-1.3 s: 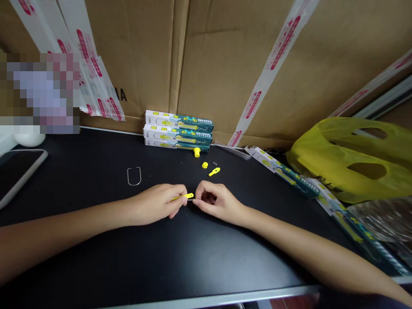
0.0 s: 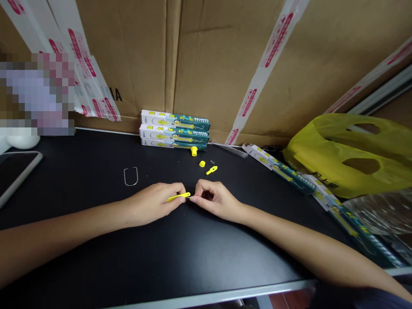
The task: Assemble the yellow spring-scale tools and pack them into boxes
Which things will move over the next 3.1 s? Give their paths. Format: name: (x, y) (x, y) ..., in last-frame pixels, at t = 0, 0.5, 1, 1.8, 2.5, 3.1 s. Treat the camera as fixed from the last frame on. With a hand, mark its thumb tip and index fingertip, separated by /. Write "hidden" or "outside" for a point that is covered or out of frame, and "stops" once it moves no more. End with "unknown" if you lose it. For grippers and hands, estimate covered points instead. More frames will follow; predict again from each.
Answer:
metal S-shaped hook: (189, 198) (186, 204) stops
right hand: (191, 200)/(201, 203) (190, 201)/(201, 203) (190, 204)/(201, 205) (190, 200)/(201, 203) (191, 204)/(199, 211) (191, 195)/(202, 204)

